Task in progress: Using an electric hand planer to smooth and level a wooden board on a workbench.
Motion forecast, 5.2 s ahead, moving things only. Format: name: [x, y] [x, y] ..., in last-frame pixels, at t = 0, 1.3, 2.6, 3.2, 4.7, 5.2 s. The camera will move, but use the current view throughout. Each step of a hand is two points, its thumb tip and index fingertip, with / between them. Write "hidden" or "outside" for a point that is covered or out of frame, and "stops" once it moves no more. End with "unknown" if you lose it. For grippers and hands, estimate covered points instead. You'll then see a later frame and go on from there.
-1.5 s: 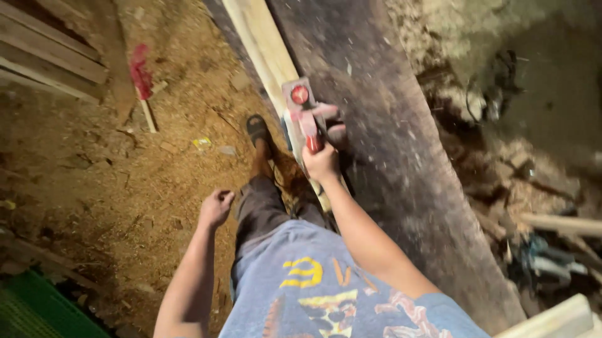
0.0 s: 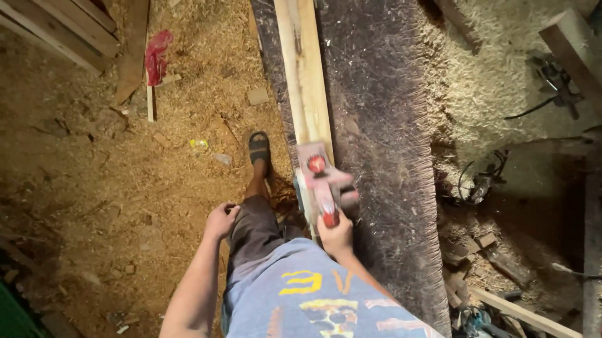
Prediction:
red and grey electric hand planer: [323, 192] [337, 205] [328, 195] [300, 56] [313, 27] [316, 25]
left hand: [239, 207]/[234, 206] [244, 204]/[240, 203] [247, 197]/[242, 195] [238, 193]/[235, 192] [242, 187]/[238, 187] [239, 187]/[235, 188]
right hand: [320, 216]/[327, 212] [336, 230]/[342, 230] [328, 220]/[335, 218] [300, 85]/[305, 87] [312, 56]/[317, 59] [313, 60]/[324, 69]

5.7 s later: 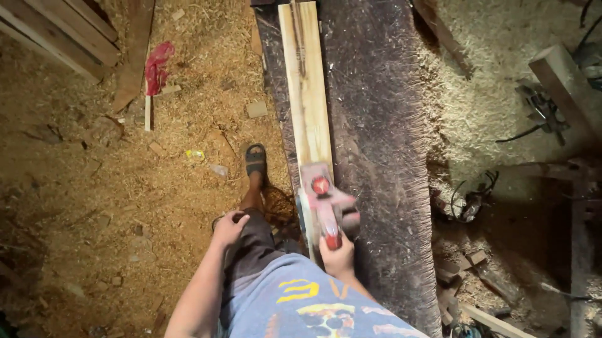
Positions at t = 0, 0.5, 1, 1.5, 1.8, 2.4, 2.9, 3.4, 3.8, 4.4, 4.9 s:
red and grey electric hand planer: [325, 210] [296, 30] [330, 137] [347, 308] [339, 252] [325, 142] [329, 314] [319, 244] [308, 165] outside [339, 201]
left hand: [247, 216]/[243, 213] [235, 205]/[232, 205] [235, 205]/[231, 205] [239, 266]/[233, 259] [237, 267]/[230, 260] [207, 268]/[203, 265] [237, 278]/[230, 270] [229, 281]/[221, 273] [222, 262]/[216, 259] [219, 191]/[218, 190] [224, 226]/[220, 222]
right hand: [322, 236]/[329, 234] [295, 56]/[301, 60] [331, 163]/[335, 166] [345, 337]/[350, 336] [338, 277]/[342, 276] [318, 154]/[325, 156] outside [315, 269]/[319, 268] [304, 189]/[308, 189] [281, 9]/[283, 17] [338, 226]/[343, 227]

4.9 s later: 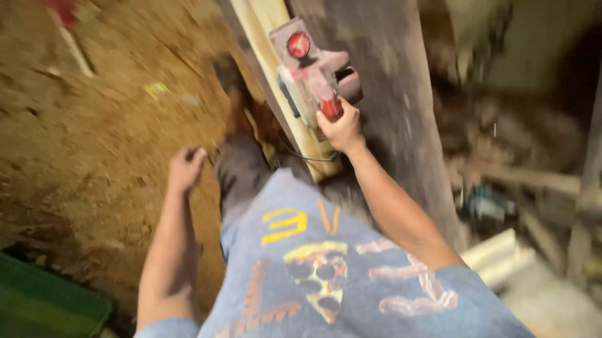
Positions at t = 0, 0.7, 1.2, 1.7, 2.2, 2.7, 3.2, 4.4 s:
red and grey electric hand planer: [313, 80] [332, 151] outside outside [380, 113] [398, 185] [392, 174] [405, 214]
pale wooden board: [271, 42] [271, 42] [271, 42] [271, 42] [271, 42] [268, 19] [253, 88] [288, 146]
left hand: [204, 150]/[199, 148] [237, 173]/[229, 167] [208, 147]/[202, 145] [189, 119]/[189, 118] [252, 138]/[233, 127] [340, 159]/[296, 142] [316, 239]/[306, 191] [313, 209]/[301, 193]
right hand: [320, 111]/[326, 110] [328, 174]/[335, 169] [255, 1]/[263, 7] outside [379, 135]/[385, 140] [393, 196]/[390, 206] [386, 180]/[385, 177] [363, 209]/[361, 195]

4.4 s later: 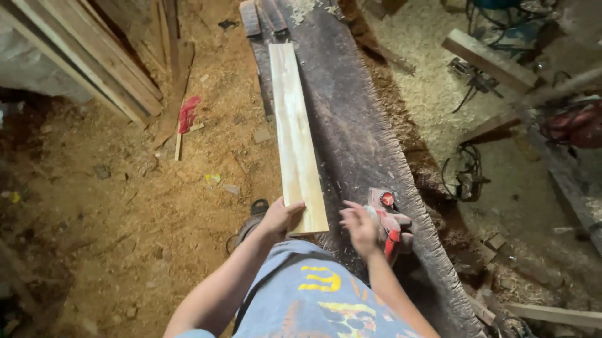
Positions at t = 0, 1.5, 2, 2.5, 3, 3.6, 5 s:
red and grey electric hand planer: [388, 223] [389, 227] [387, 225] [374, 201] [337, 226] [323, 183] [328, 175]
pale wooden board: [295, 133] [314, 137] [305, 132] stops
left hand: [306, 203]/[300, 197] [317, 184]/[313, 175] [305, 181]/[300, 177] [238, 246]/[234, 246] [241, 231]/[237, 231] [234, 224]/[231, 224] [249, 202]/[245, 204]
right hand: [350, 215]/[349, 203] [404, 226]/[406, 222] [382, 246]/[390, 251] [369, 228]/[368, 231] [340, 253]/[345, 251] [321, 208]/[325, 207] [326, 199]/[331, 198]

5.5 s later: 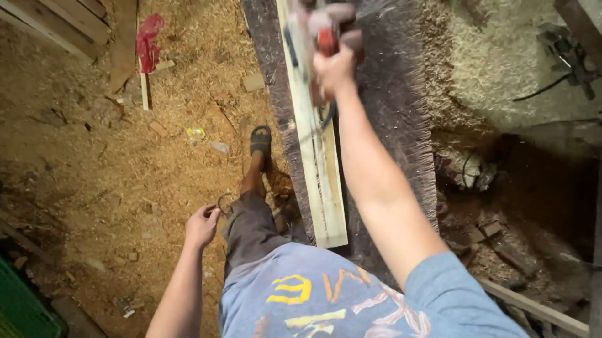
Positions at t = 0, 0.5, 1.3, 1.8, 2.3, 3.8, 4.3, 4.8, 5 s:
red and grey electric hand planer: [320, 30] [333, 220] [312, 108] [325, 89] [345, 245] [330, 242] [312, 117] [328, 48] [376, 167]
left hand: [220, 211]/[217, 208] [233, 215]/[229, 210] [225, 214]/[222, 211] [226, 209]/[222, 206] [241, 219]/[236, 214] [230, 224]/[225, 219] [229, 211]/[225, 207] [236, 194]/[233, 188] [270, 205]/[262, 193]
right hand: [318, 58]/[321, 59] [330, 245]/[336, 242] [309, 135]/[313, 133] [322, 121]/[326, 120] [343, 273]/[350, 270] [328, 269]/[335, 263] [309, 146]/[313, 145] [328, 68]/[339, 74] [370, 190]/[375, 195]

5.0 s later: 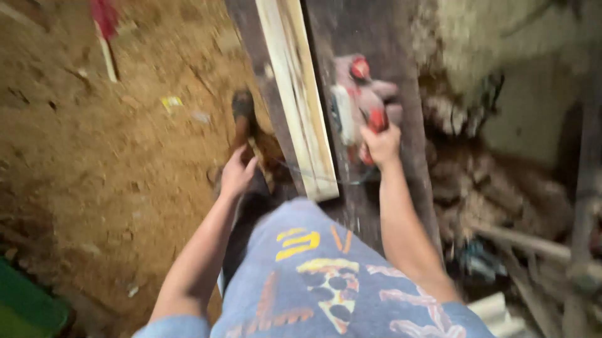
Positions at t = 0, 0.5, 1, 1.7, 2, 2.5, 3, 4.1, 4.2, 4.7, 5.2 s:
red and grey electric hand planer: [362, 103] [380, 226] [381, 212] [382, 207] [382, 207] [381, 210] [381, 206] [384, 207] [385, 206] [384, 205] [384, 219]
pale wooden board: [296, 83] [282, 57] [267, 87] [267, 49] [264, 45] [247, 47] [239, 65] [263, 48] [265, 47] [261, 48] [222, 105]
left hand: [256, 156]/[245, 146] [340, 175]/[306, 153] [311, 215]/[286, 171] [315, 236]/[298, 179] [306, 228]/[295, 175] [236, 232]/[320, 211] [234, 272]/[303, 229] [287, 210]/[311, 223] [288, 210]/[310, 218] [284, 214]/[303, 216] [205, 258]/[182, 256]
right hand: [358, 130]/[363, 134] [373, 247]/[376, 251] [376, 234]/[379, 238] [378, 221]/[376, 224] [377, 221]/[378, 219] [376, 221]/[376, 227] [377, 220]/[378, 217] [380, 219]/[379, 220] [380, 218]/[381, 214] [380, 218]/[381, 213] [388, 213]/[424, 202]

